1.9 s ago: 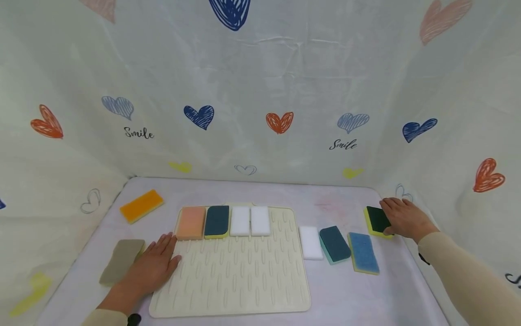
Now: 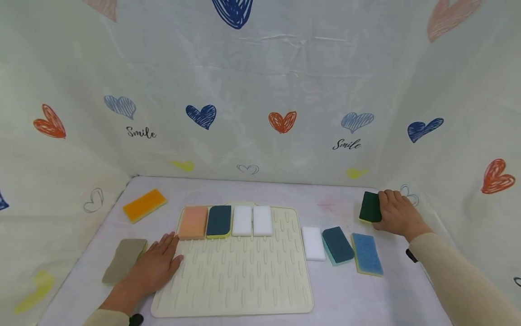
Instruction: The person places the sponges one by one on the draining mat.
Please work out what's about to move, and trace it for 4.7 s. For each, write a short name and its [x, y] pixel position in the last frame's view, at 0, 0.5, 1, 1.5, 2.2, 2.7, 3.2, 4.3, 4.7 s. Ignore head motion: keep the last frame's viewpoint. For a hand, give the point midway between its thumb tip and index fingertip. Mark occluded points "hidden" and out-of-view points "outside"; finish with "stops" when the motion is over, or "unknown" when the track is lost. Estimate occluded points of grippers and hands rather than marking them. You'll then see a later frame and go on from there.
dark green and yellow sponge: [372, 207] [346, 205] [306, 212] [287, 217] stops
right hand: [378, 211] [349, 206] [306, 214] [287, 219] [285, 221] [284, 221] [283, 221] [286, 219] [301, 216]

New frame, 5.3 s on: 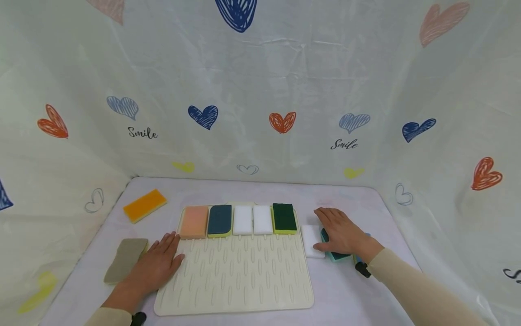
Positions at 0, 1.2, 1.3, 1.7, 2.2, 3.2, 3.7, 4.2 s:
white sponge: [313, 241] [313, 240] [312, 240] [314, 235] [315, 229] [300, 225] [267, 235] [218, 259]
right hand: [314, 231] [310, 242] [310, 242] [310, 237] [312, 230] [298, 229] [263, 239] [213, 263]

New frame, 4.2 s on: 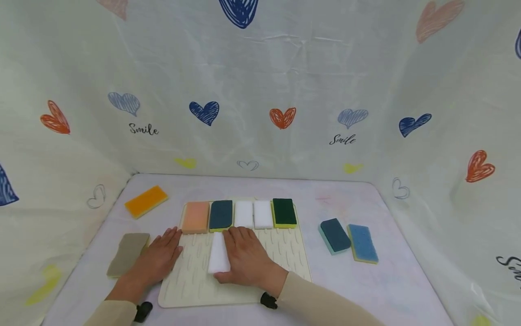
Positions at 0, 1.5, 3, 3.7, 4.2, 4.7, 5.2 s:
white sponge: [221, 253] [186, 267] stops
teal and mint sponge: [335, 235] [335, 235] [335, 235] [335, 235] [346, 237] [346, 226] [336, 219]
right hand: [216, 257] [181, 270] [293, 236] [340, 234] [341, 238] [339, 228] [330, 222]

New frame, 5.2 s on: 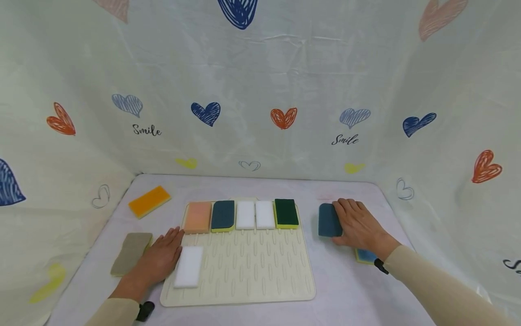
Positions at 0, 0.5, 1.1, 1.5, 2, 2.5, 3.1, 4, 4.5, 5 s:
teal and mint sponge: [331, 220] [321, 219] [304, 222] [294, 225] [271, 235] [243, 253] [224, 261] [219, 262] stops
right hand: [332, 223] [322, 221] [306, 224] [295, 227] [271, 238] [242, 255] [223, 263] [217, 266] [216, 265] [214, 262]

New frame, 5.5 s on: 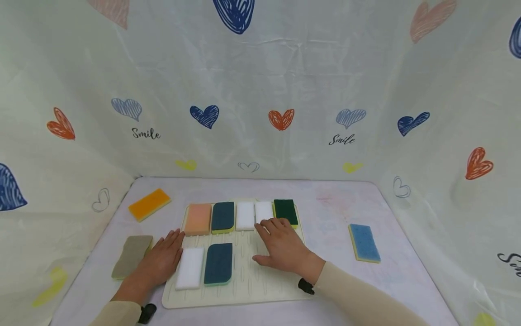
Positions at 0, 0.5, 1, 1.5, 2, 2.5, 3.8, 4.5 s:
light blue and yellow sponge: [364, 243] [364, 243] [364, 243] [364, 243] [364, 241] [365, 234] [324, 225] [294, 234]
right hand: [252, 244] [312, 235] [362, 241] [366, 244] [364, 246] [364, 239] [323, 227] [292, 237]

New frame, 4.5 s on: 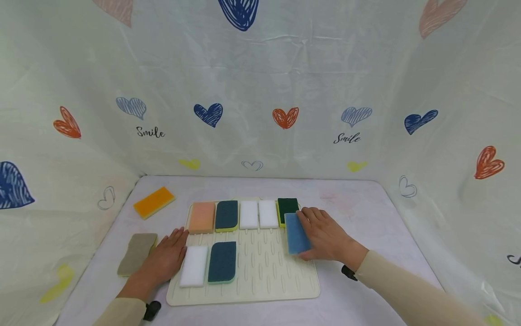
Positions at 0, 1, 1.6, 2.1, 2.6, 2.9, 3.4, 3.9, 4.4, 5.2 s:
light blue and yellow sponge: [298, 234] [263, 252] [254, 259] stops
right hand: [296, 236] [259, 254] [250, 262] [248, 263] [246, 263] [246, 262] [263, 249] [301, 248] stops

